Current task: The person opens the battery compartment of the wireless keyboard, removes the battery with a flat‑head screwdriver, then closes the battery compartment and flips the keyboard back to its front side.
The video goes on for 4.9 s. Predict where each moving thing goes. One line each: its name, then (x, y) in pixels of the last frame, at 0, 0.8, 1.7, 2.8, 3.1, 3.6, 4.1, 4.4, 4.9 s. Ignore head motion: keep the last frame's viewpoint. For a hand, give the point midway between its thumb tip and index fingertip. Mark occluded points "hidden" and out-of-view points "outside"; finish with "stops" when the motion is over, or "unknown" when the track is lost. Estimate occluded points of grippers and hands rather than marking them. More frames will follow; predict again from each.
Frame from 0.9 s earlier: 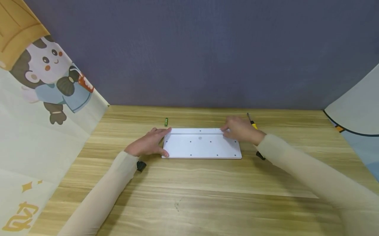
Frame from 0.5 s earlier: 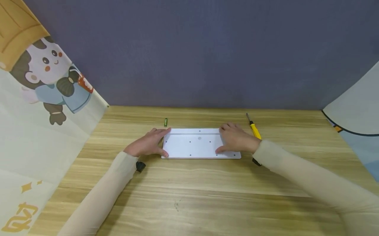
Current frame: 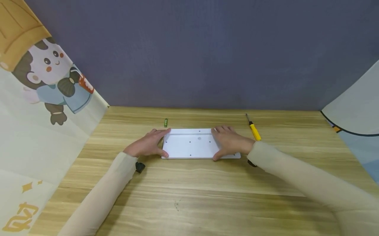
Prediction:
white wireless keyboard: (201, 144) (201, 144) (200, 144) (199, 135) (196, 130) (193, 127) (198, 124) (204, 124) (212, 124)
left hand: (170, 143) (170, 143) (170, 142) (167, 119) (169, 108) (171, 92) (184, 88) (196, 90) (210, 98)
right hand: (213, 145) (203, 144) (195, 146) (197, 134) (197, 131) (195, 130) (200, 128) (205, 128) (215, 122)

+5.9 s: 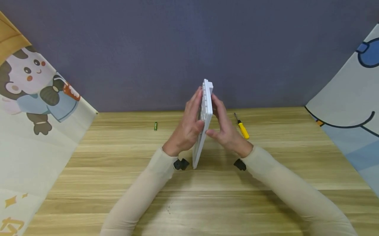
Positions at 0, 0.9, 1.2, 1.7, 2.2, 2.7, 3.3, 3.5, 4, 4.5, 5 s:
white wireless keyboard: (203, 125) (208, 125) (209, 125) (213, 125) (218, 127) (223, 129) (223, 133) (224, 134) (215, 138) (202, 140) (196, 142)
left hand: (202, 105) (208, 111) (210, 113) (213, 116) (215, 124) (215, 135) (210, 143) (205, 146) (196, 146) (183, 146) (178, 146)
right hand: (211, 109) (221, 104) (225, 101) (232, 98) (241, 100) (252, 106) (259, 115) (259, 117) (251, 129) (239, 135) (230, 141)

